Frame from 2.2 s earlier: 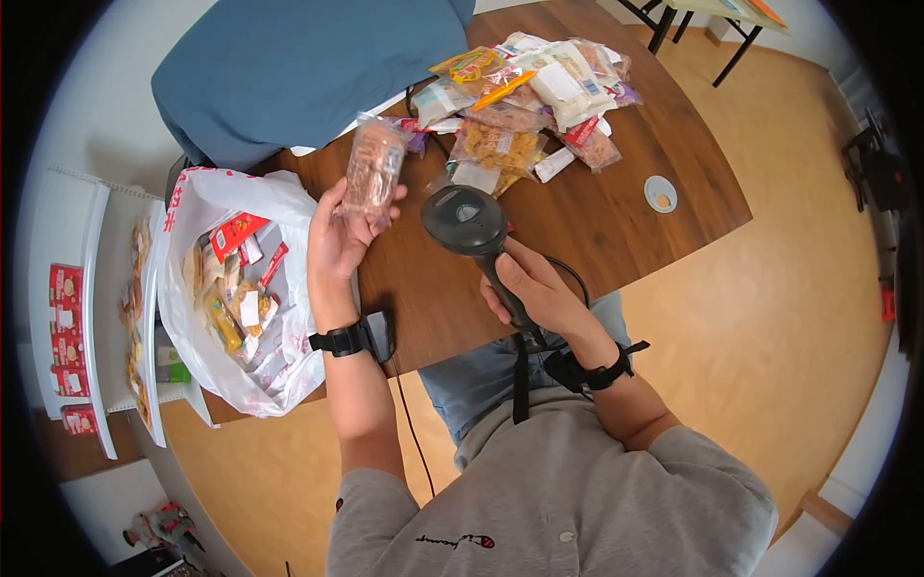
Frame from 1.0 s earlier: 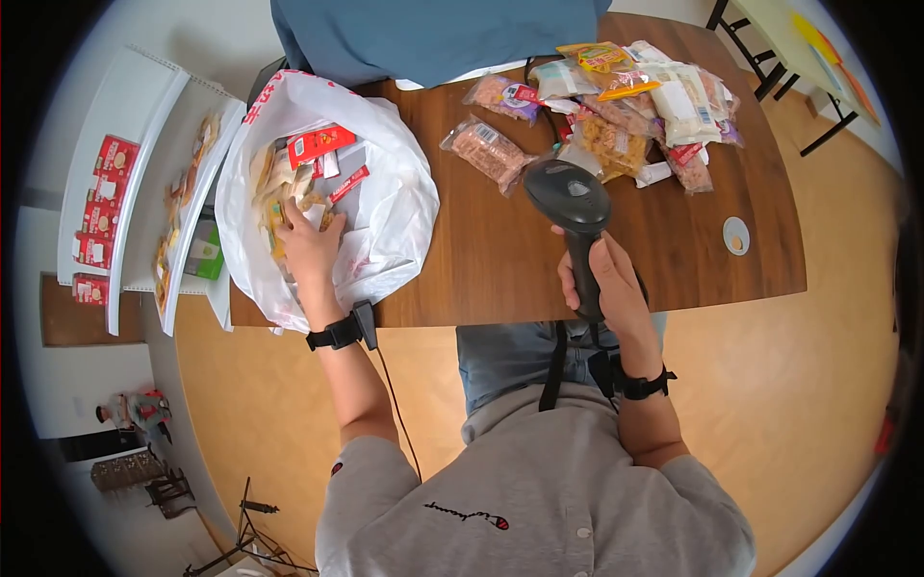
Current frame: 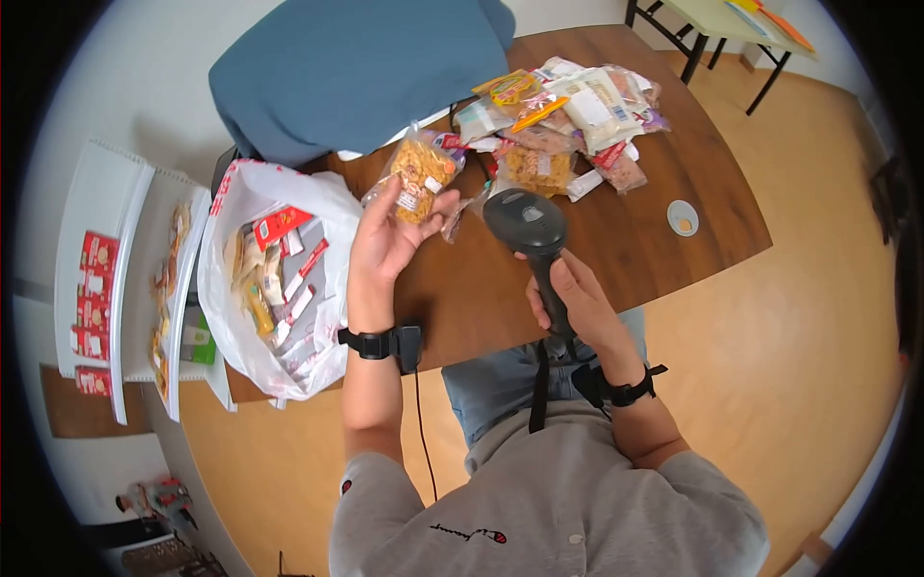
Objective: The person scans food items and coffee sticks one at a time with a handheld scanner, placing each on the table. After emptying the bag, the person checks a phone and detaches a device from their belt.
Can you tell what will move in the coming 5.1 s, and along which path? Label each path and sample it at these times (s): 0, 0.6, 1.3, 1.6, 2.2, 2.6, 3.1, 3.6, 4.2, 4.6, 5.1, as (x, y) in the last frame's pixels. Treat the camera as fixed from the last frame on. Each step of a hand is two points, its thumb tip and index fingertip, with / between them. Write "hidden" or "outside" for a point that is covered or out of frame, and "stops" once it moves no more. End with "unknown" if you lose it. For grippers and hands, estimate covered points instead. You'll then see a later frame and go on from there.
black handheld barcode scanner: (531, 237) (507, 236) (507, 239) (520, 234) (548, 237) (541, 235) (564, 229) (578, 227) (596, 217) (586, 215) (588, 219)
clear pack of pinkish-brown snack: (456, 213) (456, 213) (456, 213) (456, 213) (456, 213) (456, 213) (456, 213) (456, 213) (468, 150) (507, 115) (507, 132)
clear pack of yellow crisps: (419, 176) (444, 164) (458, 185) (458, 185) (458, 185) (458, 185) (458, 185) (458, 185) (488, 152) (530, 108) (523, 112)
red coffee stick with white labels: (293, 316) (293, 316) (293, 316) (283, 267) (449, 208) (442, 209) (507, 81) (606, 68) stops
left hand: (387, 179)/(421, 163) (421, 182)/(412, 155) (284, 326)/(279, 313) (295, 296)/(285, 285) (445, 220)/(447, 215) (440, 222)/(441, 214) (489, 94)/(486, 92) (459, 124)/(451, 107) (490, 180)/(479, 128) (540, 125)/(515, 88) (532, 215)/(520, 192)
right hand: (560, 255)/(519, 254) (534, 255)/(498, 255) (534, 255)/(498, 258) (544, 249)/(512, 250) (570, 253)/(538, 250) (569, 255)/(527, 251) (592, 242)/(545, 242) (598, 242)/(558, 245) (623, 235)/(571, 229) (611, 231)/(561, 227) (613, 233)/(563, 228)

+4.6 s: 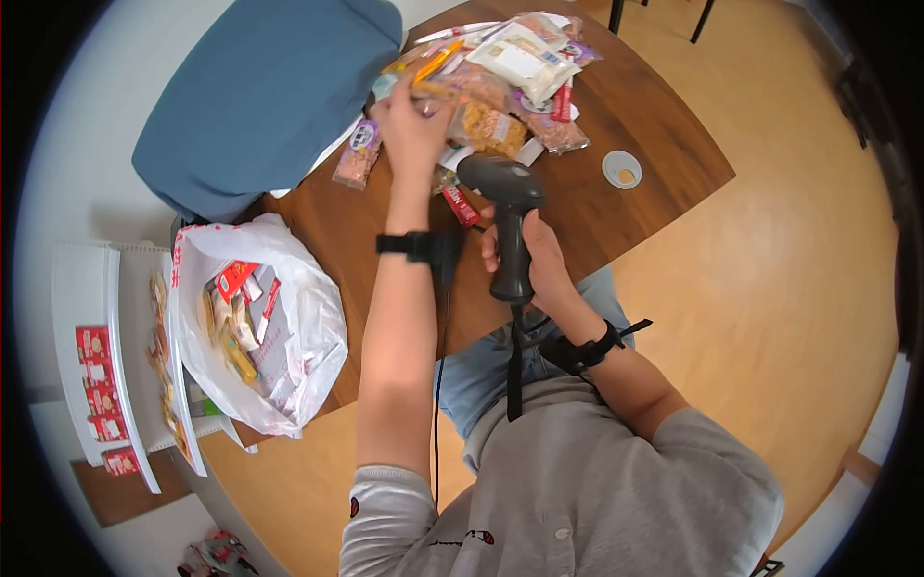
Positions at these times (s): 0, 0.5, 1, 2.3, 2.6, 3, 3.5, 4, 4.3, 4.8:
black handheld barcode scanner: (505, 198) (509, 201) (520, 204) (483, 229) (480, 230) (487, 224) stops
clear pack of pinkish-brown snack: (411, 110) (414, 128) stops
clear pack of yellow crisps: (432, 95) (412, 108) stops
red Nescafe coffee stick: (269, 307) (269, 307) (269, 307) (419, 172) (427, 193) (394, 174) (429, 87) stops
red snack pouch: (234, 277) (234, 277) (234, 277) (234, 277) (234, 277) (234, 277) (234, 277) (234, 270) (230, 271) (351, 202)
left hand: (448, 109)/(412, 79) (455, 209)/(434, 189) (361, 209)/(357, 205) (389, 201)/(386, 185) (395, 210)/(395, 199) (360, 202)/(358, 195) (366, 177)/(362, 158) (237, 277)/(236, 271) (226, 280)/(227, 275) (335, 205)/(318, 181)
right hand: (535, 209)/(483, 216) (539, 210)/(487, 216) (559, 206)/(499, 209) (521, 239)/(467, 249) (517, 242)/(468, 256) (526, 236)/(470, 245) (530, 233)/(474, 240) (524, 225)/(471, 236) (530, 226)/(475, 236) (529, 233)/(475, 242)

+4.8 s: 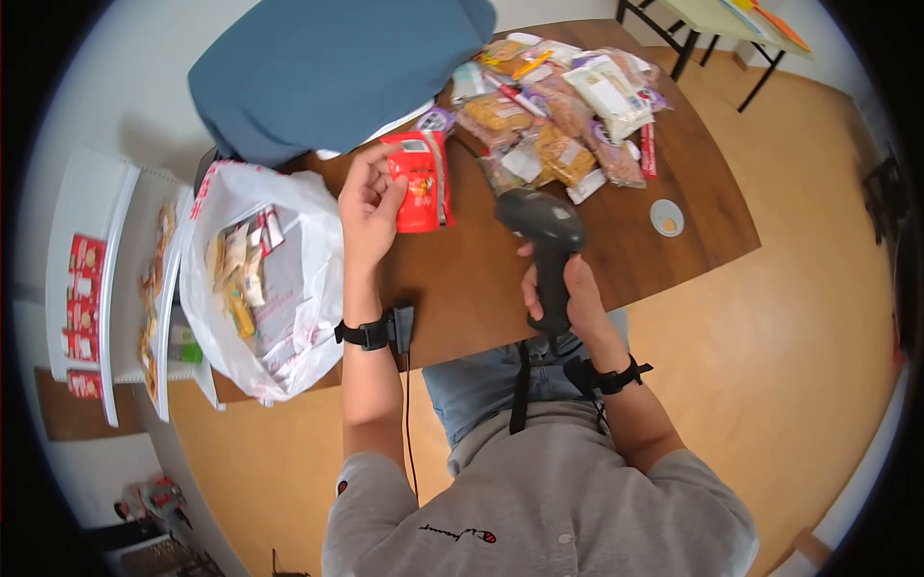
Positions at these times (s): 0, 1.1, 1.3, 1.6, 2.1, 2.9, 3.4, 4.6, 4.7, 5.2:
red snack pouch: (417, 180) (449, 105) (503, 91) (491, 93) stops
red coffee stick with white labels: (273, 226) (273, 226) (273, 226) (268, 226) (264, 226) (418, 174) (446, 190) (512, 86) stops
left hand: (399, 180)/(389, 151) (420, 103)/(413, 101) (459, 115)/(453, 112) (279, 199)/(278, 205) (284, 237)/(273, 247) (363, 183)/(382, 185) (397, 191)/(416, 192) (238, 306)/(220, 307) (239, 318)/(218, 318) (246, 329)/(228, 328)

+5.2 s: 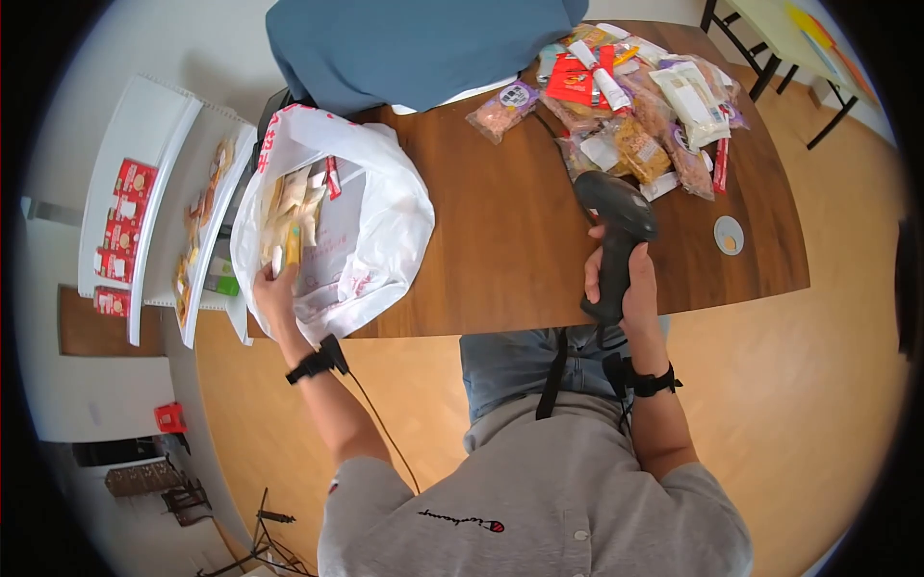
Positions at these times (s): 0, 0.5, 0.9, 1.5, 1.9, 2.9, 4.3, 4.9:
yellow cake pack with white label: (287, 245) (501, 134) (533, 168) (507, 106) (609, 79) stops
red Nescafe coffee stick: (332, 177) (332, 177) (332, 177) (332, 177) (332, 177) (332, 175) (527, 187) (572, 121)
left hand: (292, 268)/(273, 265) (470, 164)/(460, 131) (503, 187)/(507, 156) (504, 134)/(477, 101) (580, 86)/(539, 59) (334, 202)/(321, 198) (504, 195)/(504, 187) (542, 129)/(545, 113)

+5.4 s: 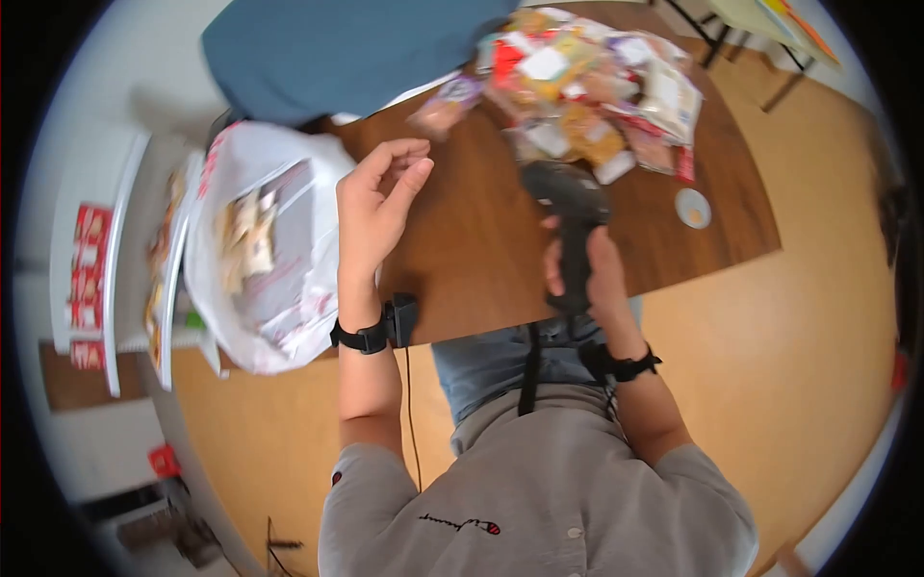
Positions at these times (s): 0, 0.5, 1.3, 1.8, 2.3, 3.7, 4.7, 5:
red coffee stick with white labels: hidden hidden hidden hidden hidden (470, 165) (618, 67) (618, 67)
white-wrapped sandwich cake: (235, 226) (224, 228) (222, 226) (263, 228) (313, 236) (323, 239) stops
left hand: (418, 165)/(416, 148) (231, 245)/(211, 241) (228, 233)/(211, 231) (274, 234)/(257, 229) (310, 257)/(293, 244) (433, 179)/(427, 165) (553, 84)/(532, 61) (432, 209)/(430, 198)

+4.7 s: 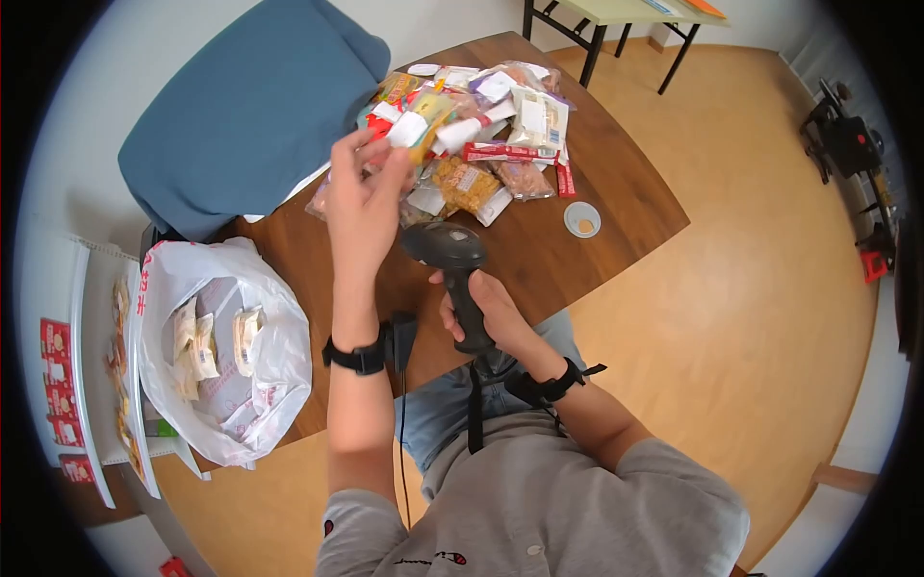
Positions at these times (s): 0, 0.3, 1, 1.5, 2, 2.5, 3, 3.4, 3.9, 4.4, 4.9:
black handheld barcode scanner: (449, 261) (448, 263) (451, 260) (444, 271) (437, 291) (449, 271) (447, 269) (444, 265) (447, 265) (433, 291) (440, 283)
white-wrapped sandwich cake: (248, 339) (248, 339) (245, 338) (289, 252) (375, 234) (459, 115) (511, 99) stops
white-wrapped sandwich cake: (205, 348) (205, 348) (205, 348) (205, 348) (205, 348) (205, 348) (205, 348) (202, 349) (198, 352) (343, 230) (354, 216)
left hand: (398, 158)/(381, 140) (327, 296)/(325, 286) (262, 354)/(225, 345) (292, 290)/(268, 254) (368, 271)/(367, 225) (458, 145)/(440, 104) (282, 269)/(273, 260) (209, 368)/(187, 368) (213, 361)/(181, 355) (347, 264)/(319, 230) (359, 253)/(334, 211)
right hand: (477, 268)/(435, 280) (477, 270)/(435, 281) (484, 264)/(435, 277) (478, 281)/(429, 288) (471, 305)/(428, 313) (471, 281)/(430, 292) (478, 276)/(435, 287) (479, 269)/(431, 283) (481, 270)/(435, 283) (471, 302)/(422, 307) (471, 297)/(427, 303)

